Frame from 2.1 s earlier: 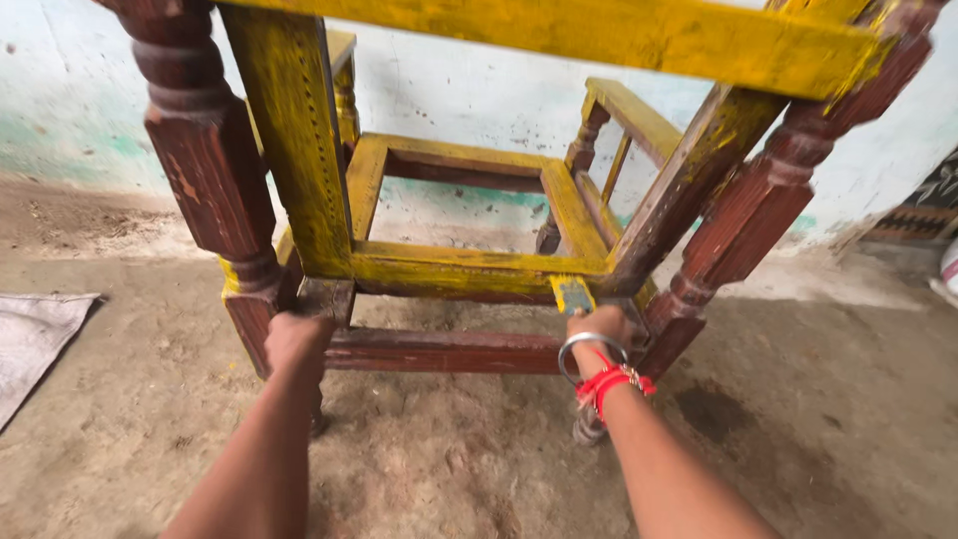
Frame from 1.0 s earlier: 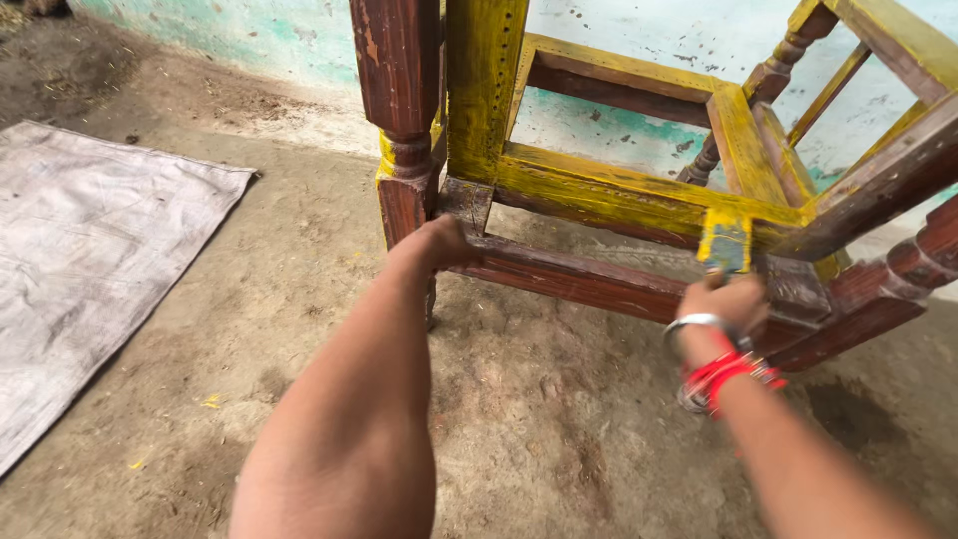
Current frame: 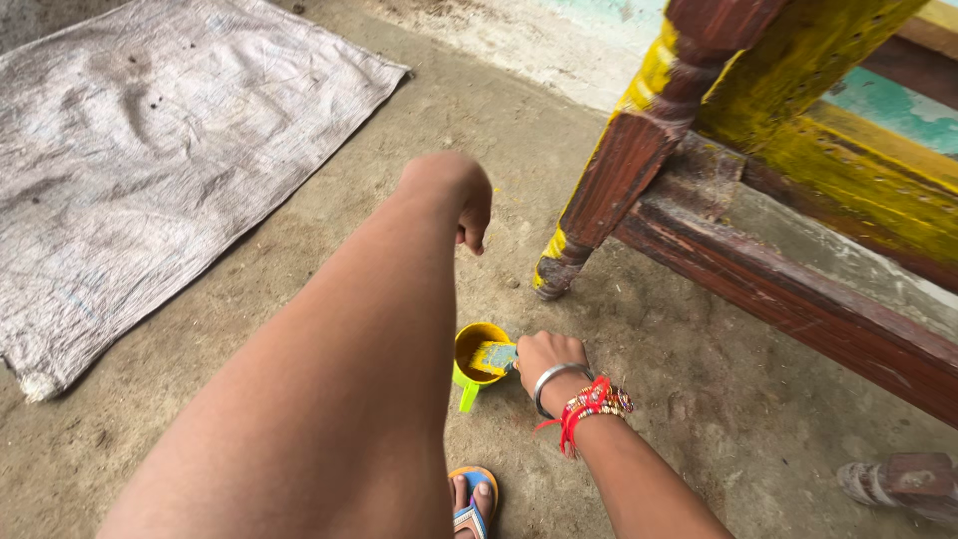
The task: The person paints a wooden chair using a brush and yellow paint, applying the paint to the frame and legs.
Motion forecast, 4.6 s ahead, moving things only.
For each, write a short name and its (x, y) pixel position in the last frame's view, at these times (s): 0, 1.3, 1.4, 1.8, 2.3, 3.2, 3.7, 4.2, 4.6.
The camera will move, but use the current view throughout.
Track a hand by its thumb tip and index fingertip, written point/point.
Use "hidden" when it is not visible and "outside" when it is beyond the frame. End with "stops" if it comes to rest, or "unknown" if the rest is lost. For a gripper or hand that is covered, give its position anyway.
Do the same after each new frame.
blue-handled paintbrush: (503, 358) (519, 363) (525, 363) (537, 346) (532, 360) (543, 360) (601, 367) (789, 508) outside
left hand: (474, 256)/(460, 242) (447, 243)/(427, 233) (450, 243)/(431, 231) (458, 238)/(439, 224) (456, 242)/(440, 229) (458, 240)/(447, 225) (478, 229)/(461, 215) (510, 370)/(499, 354) (738, 328)/(729, 295)
right hand: (524, 363)/(531, 361) (555, 353)/(563, 370) (564, 355)/(573, 372) (586, 342)/(589, 360) (565, 357)/(576, 357) (593, 357)/(593, 385) (659, 402)/(636, 420) (810, 532)/(783, 510) outside/(957, 505)

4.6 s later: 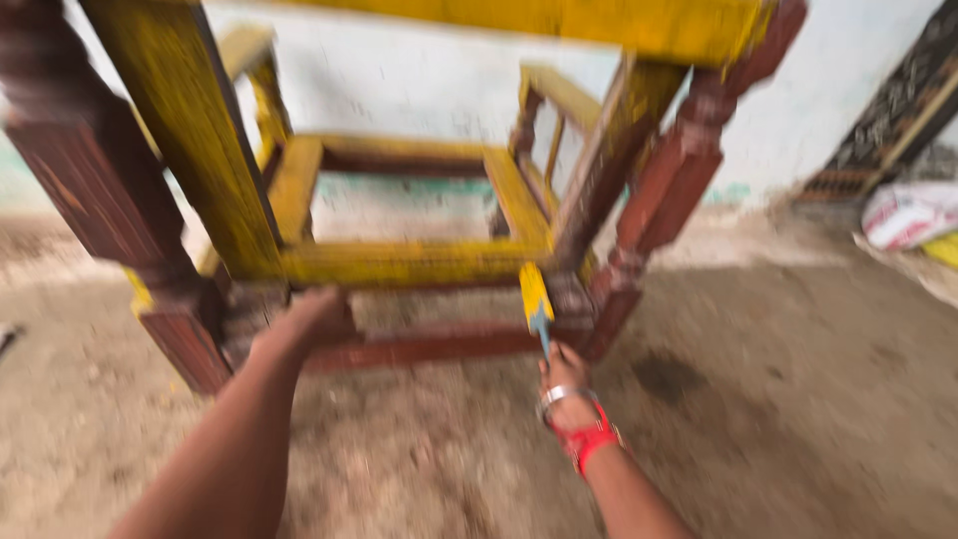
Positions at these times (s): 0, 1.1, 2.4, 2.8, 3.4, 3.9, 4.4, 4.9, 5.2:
blue-handled paintbrush: (539, 316) (462, 277) (528, 285) (394, 294) (552, 274) (409, 269) (590, 271) (415, 271) (424, 252)
left hand: (354, 338)/(343, 320) (380, 289)/(367, 279) (306, 341)/(287, 339) (283, 339)/(259, 335) (209, 373)/(187, 370) (227, 364)/(209, 360) (295, 345)/(275, 344) (312, 320)/(301, 316) (289, 290)/(278, 286)
right hand: (553, 346)/(544, 348) (484, 311)/(484, 309) (515, 311)/(509, 312) (434, 318)/(428, 303) (556, 308)/(558, 293) (434, 300)/(428, 287) (590, 298)/(590, 293) (436, 295)/(434, 289) (449, 275)/(445, 268)

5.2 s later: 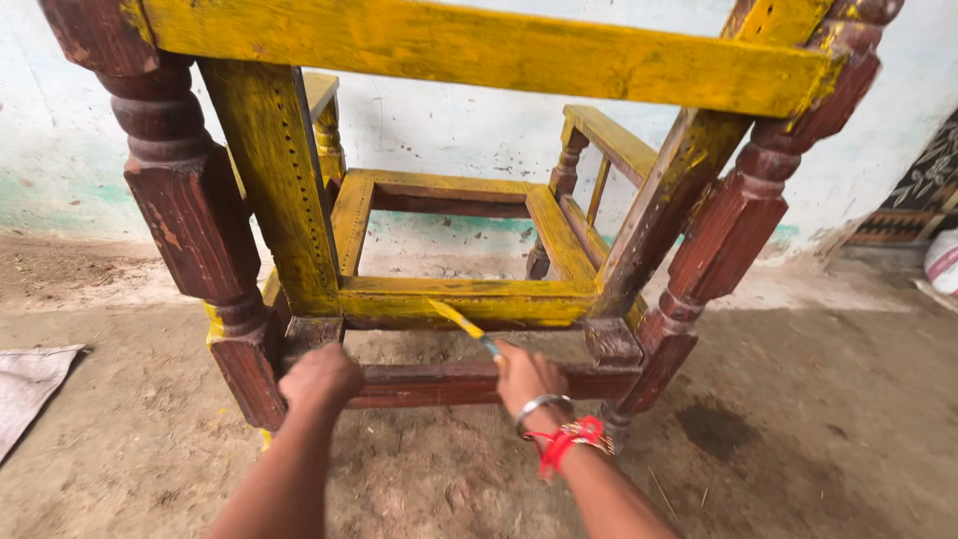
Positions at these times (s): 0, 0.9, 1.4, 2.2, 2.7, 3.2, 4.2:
blue-handled paintbrush: (479, 335) (350, 376) (511, 343) (471, 331) (390, 339) (545, 344) (562, 356)
left hand: (349, 369)/(337, 364) (281, 384)/(263, 377) (279, 363)/(249, 374) (342, 347)/(293, 334) (349, 349)/(377, 366) (546, 351)/(562, 369) (554, 362)/(553, 377)
right hand: (503, 359)/(498, 351) (381, 389)/(378, 387) (524, 368)/(520, 364) (458, 347)/(463, 363) (397, 346)/(390, 363) (541, 352)/(532, 365) (551, 361)/(536, 366)

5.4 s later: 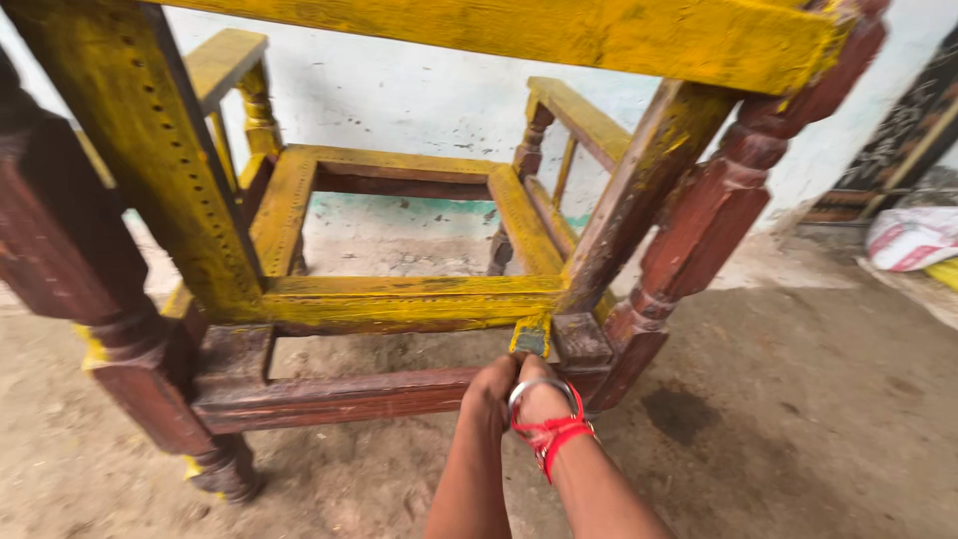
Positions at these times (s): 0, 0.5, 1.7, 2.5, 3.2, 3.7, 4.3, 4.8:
blue-handled paintbrush: (530, 341) (302, 356) (498, 357) (359, 369) (499, 344) (340, 374) (405, 343) (472, 343)
left hand: (526, 354)/(541, 367) (314, 359)/(339, 361) (483, 352)/(491, 368) (377, 372)/(378, 391) (508, 352)/(506, 359) (359, 379)/(362, 398) (413, 355)/(405, 368) (475, 351)/(465, 362)
right hand: (523, 352)/(513, 368) (310, 370)/(299, 388) (465, 379)/(450, 390) (392, 383)/(381, 398) (500, 348)/(491, 361) (388, 365)/(385, 382) (423, 353)/(415, 370) (463, 354)/(455, 369)

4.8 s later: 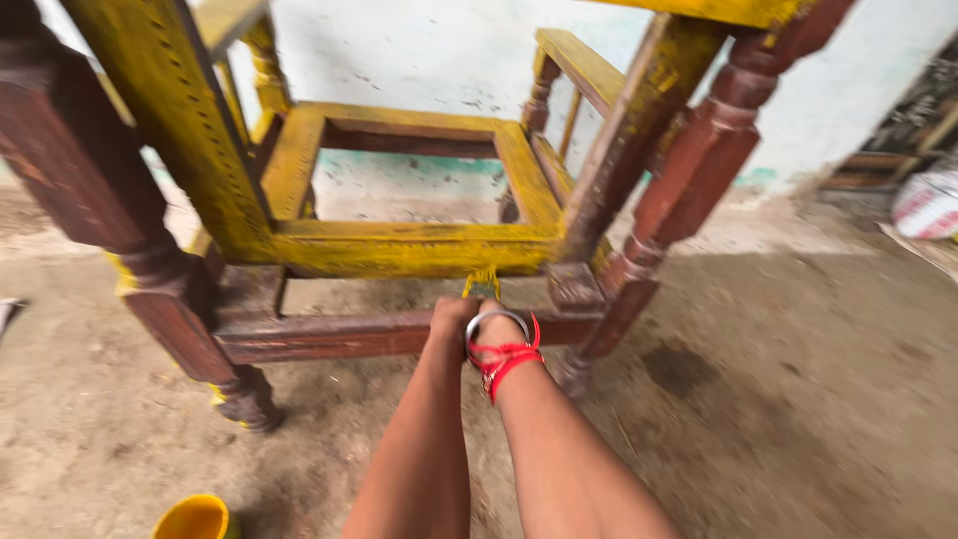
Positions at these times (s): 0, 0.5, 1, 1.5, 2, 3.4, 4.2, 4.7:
blue-handled paintbrush: (482, 292) (340, 300) (440, 288) (553, 295) (441, 300) (506, 298) (363, 293) (358, 294)
left hand: (484, 300)/(474, 311) (353, 303)/(347, 326) (449, 293)/(441, 311) (547, 298)/(545, 316) (411, 299)/(408, 314) (507, 309)/(511, 321) (353, 296)/(359, 311) (366, 292)/(377, 307)
right hand: (472, 302)/(464, 316) (370, 314)/(369, 331) (466, 301)/(460, 314) (554, 308)/(548, 316) (406, 309)/(398, 315) (510, 309)/(506, 315) (366, 310)/(361, 317) (378, 298)/(385, 309)

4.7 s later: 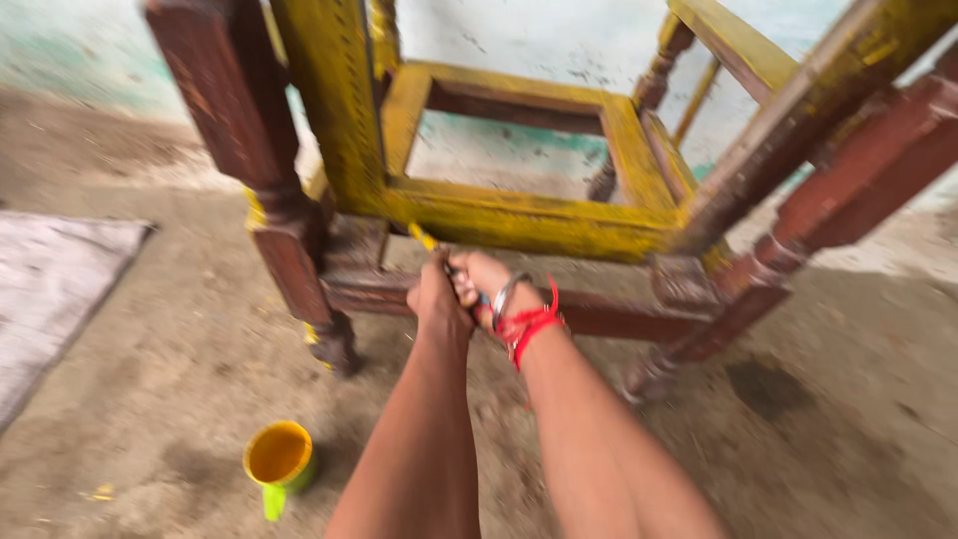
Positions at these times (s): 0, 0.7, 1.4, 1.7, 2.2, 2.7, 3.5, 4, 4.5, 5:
blue-handled paintbrush: (434, 249) (546, 270) (396, 246) (387, 247) (500, 266) (477, 273) (400, 254) (441, 269) (594, 280) (503, 267)
left hand: (444, 247)/(453, 264) (534, 267)/(526, 280) (400, 248)/(412, 265) (392, 249)/(403, 262) (503, 275)/(502, 288) (458, 277)/(448, 288) (411, 273)/(431, 272) (442, 283)/(460, 285) (572, 259)/(566, 273) (497, 280)/(488, 291)
right hand: (451, 255)/(458, 267) (534, 278)/(527, 290) (412, 255)/(422, 275) (399, 257)/(403, 277) (496, 282)/(491, 300) (452, 279)/(438, 296) (417, 266)/(431, 278) (449, 282)/(454, 305) (557, 274)/(541, 286) (482, 276)/(470, 281)

